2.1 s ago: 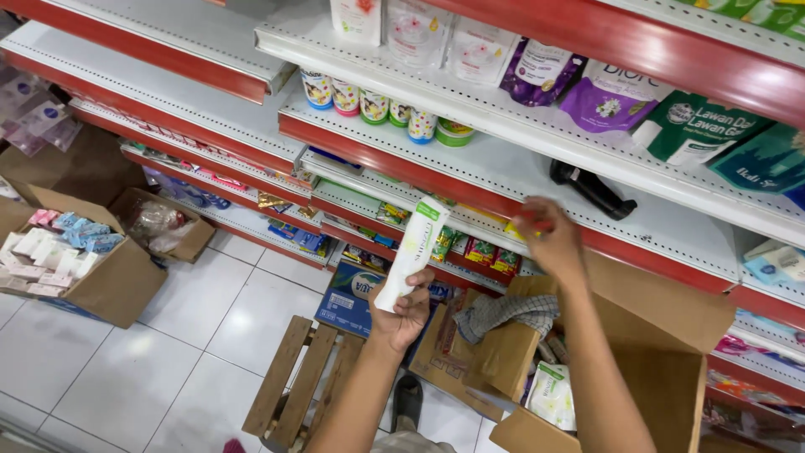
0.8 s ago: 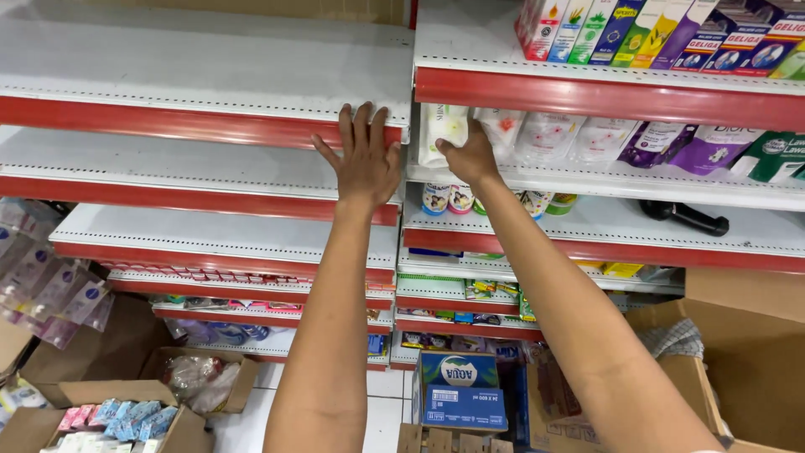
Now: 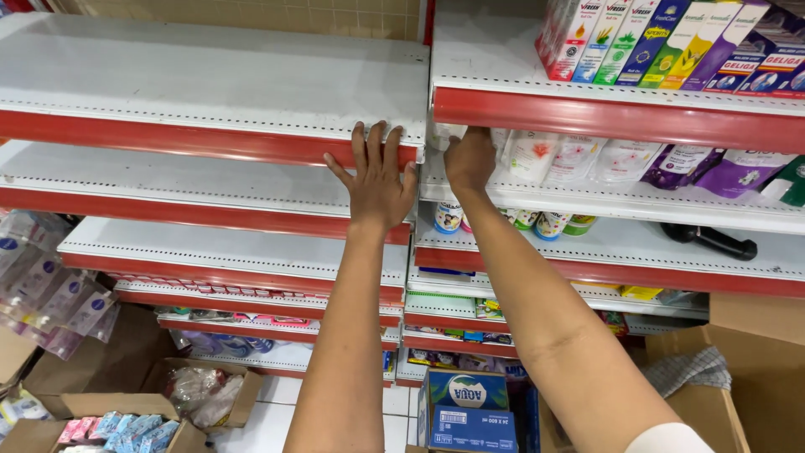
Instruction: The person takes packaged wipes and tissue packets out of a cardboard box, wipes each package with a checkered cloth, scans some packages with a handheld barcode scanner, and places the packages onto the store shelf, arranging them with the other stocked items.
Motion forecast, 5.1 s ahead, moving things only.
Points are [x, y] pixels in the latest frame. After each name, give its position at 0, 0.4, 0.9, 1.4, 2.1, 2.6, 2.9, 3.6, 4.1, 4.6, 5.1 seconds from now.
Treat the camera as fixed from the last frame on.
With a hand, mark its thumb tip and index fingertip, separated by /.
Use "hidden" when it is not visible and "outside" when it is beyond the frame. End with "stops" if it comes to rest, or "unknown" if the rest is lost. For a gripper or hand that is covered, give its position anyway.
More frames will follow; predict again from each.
white and green refill pouch: outside outside outside outside outside outside outside outside [689, 429] outside [663, 450]
gray checkered cloth: [689, 371] [689, 371] [689, 371] [689, 371] [689, 371] [689, 371] [689, 371] [689, 371] [689, 371] [689, 371] [629, 377]
left hand: [410, 167]/[397, 131] [407, 168]/[394, 131] [405, 167]/[391, 130] [405, 167]/[391, 130] [408, 168]/[395, 129] [406, 168]/[393, 130] [399, 180]/[387, 141] [704, 439]/[670, 395] [683, 423]/[651, 383] [678, 421]/[661, 396] [535, 428]/[568, 385]
right hand: [453, 139]/[470, 123] [437, 144]/[449, 137] [425, 154]/[441, 142] [506, 163]/[526, 155] [535, 149]/[530, 148] [535, 153]/[539, 151] [563, 252]/[573, 250] outside [658, 449]/[662, 428] outside/[786, 451] [646, 365]/[653, 329]

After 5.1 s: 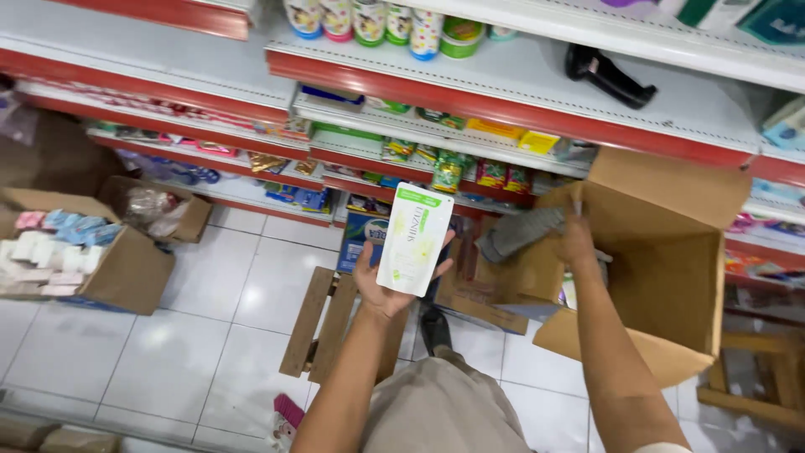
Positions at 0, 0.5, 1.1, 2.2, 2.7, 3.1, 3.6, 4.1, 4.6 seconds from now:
white and green refill pouch: [414, 239] [399, 260] [380, 278] [387, 241] [394, 240] [379, 236] [379, 244] [377, 255] [345, 242]
gray checkered cloth: [519, 232] [433, 237] [423, 258] [397, 267] [419, 295] [400, 299] [402, 250] [412, 229] [424, 255]
left hand: [365, 240]/[422, 214] [389, 272]/[408, 241] [348, 266]/[401, 230] [367, 271]/[379, 214] [384, 244]/[395, 204] [372, 243]/[388, 208] [363, 246]/[389, 234] [370, 270]/[393, 222] [336, 233]/[353, 209]
right hand: [550, 227]/[566, 192] [444, 238]/[440, 215] [409, 240]/[408, 231] [392, 252]/[390, 246] [421, 260]/[423, 243] [412, 291]/[396, 277] [382, 206]/[383, 195] [401, 191]/[403, 175] [433, 234]/[434, 211]

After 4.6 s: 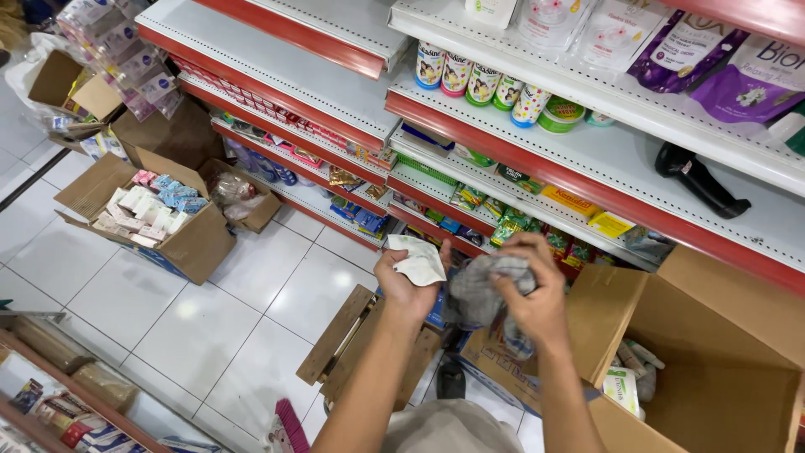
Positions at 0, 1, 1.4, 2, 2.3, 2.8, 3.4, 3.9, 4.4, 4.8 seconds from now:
white and green refill pouch: [416, 259] [423, 247] [471, 254] [463, 244] [440, 204] [458, 3] outside outside outside outside
gray checkered cloth: [488, 288] [466, 301] [614, 305] [587, 288] stops
left hand: [401, 251]/[419, 233] [414, 262]/[424, 227] [433, 257]/[462, 233] [473, 265]/[445, 221] [436, 222]/[418, 180] [402, 20]/outside [398, 36]/outside [394, 37]/outside [394, 39]/outside [395, 41]/outside
right hand: [494, 272]/[500, 252] [467, 289]/[489, 262] [644, 336]/[654, 306] [551, 311]/[565, 284] [446, 232]/[452, 214] [470, 22]/[478, 16] outside outside outside outside

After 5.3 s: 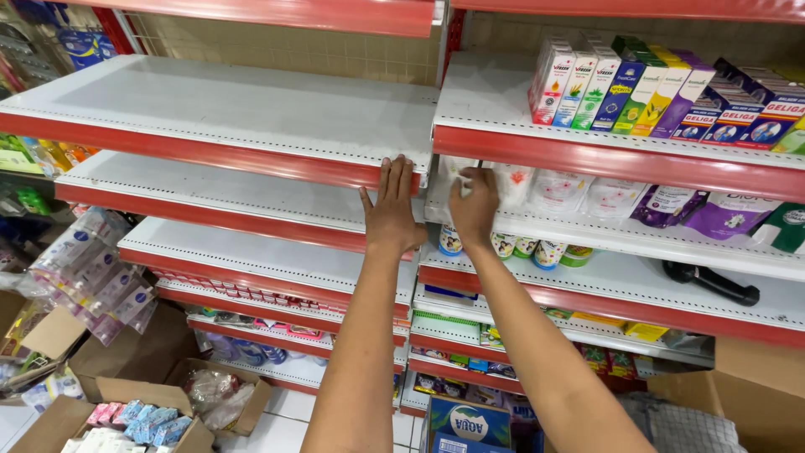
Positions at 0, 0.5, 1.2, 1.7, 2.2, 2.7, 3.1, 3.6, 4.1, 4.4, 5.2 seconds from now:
white and green refill pouch: outside outside outside outside outside outside [612, 419] outside [537, 438] outside outside
gray checkered cloth: [673, 425] [673, 425] [673, 425] [691, 446] [678, 431] [624, 420] outside outside outside outside outside
left hand: [412, 233]/[406, 161] [407, 239]/[393, 166] [577, 452]/[564, 425] outside/[652, 449] outside/[648, 442] [564, 428]/[561, 414] outside outside/[520, 436] outside outside/[499, 437] outside/[578, 449]
right hand: [462, 184]/[469, 174] [518, 191]/[524, 185] outside outside outside outside/[717, 445] [628, 450]/[605, 444] outside [543, 450]/[521, 414] outside outside/[576, 419]

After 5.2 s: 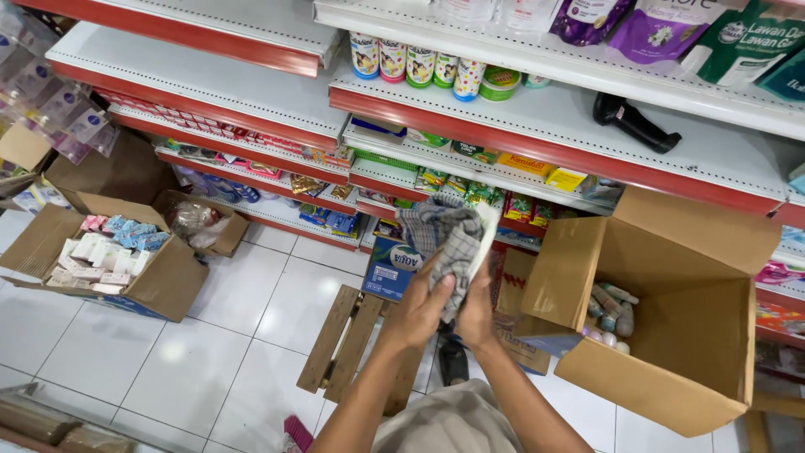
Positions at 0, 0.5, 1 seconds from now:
white and green refill pouch: [482, 245] [492, 254] [524, 209]
gray checkered cloth: [441, 239] [461, 229] [474, 219]
left hand: [445, 275]/[462, 252] [492, 277]/[489, 235] [496, 288]/[499, 249]
right hand: [490, 275]/[474, 235] [506, 266]/[474, 251] [534, 219]/[501, 204]

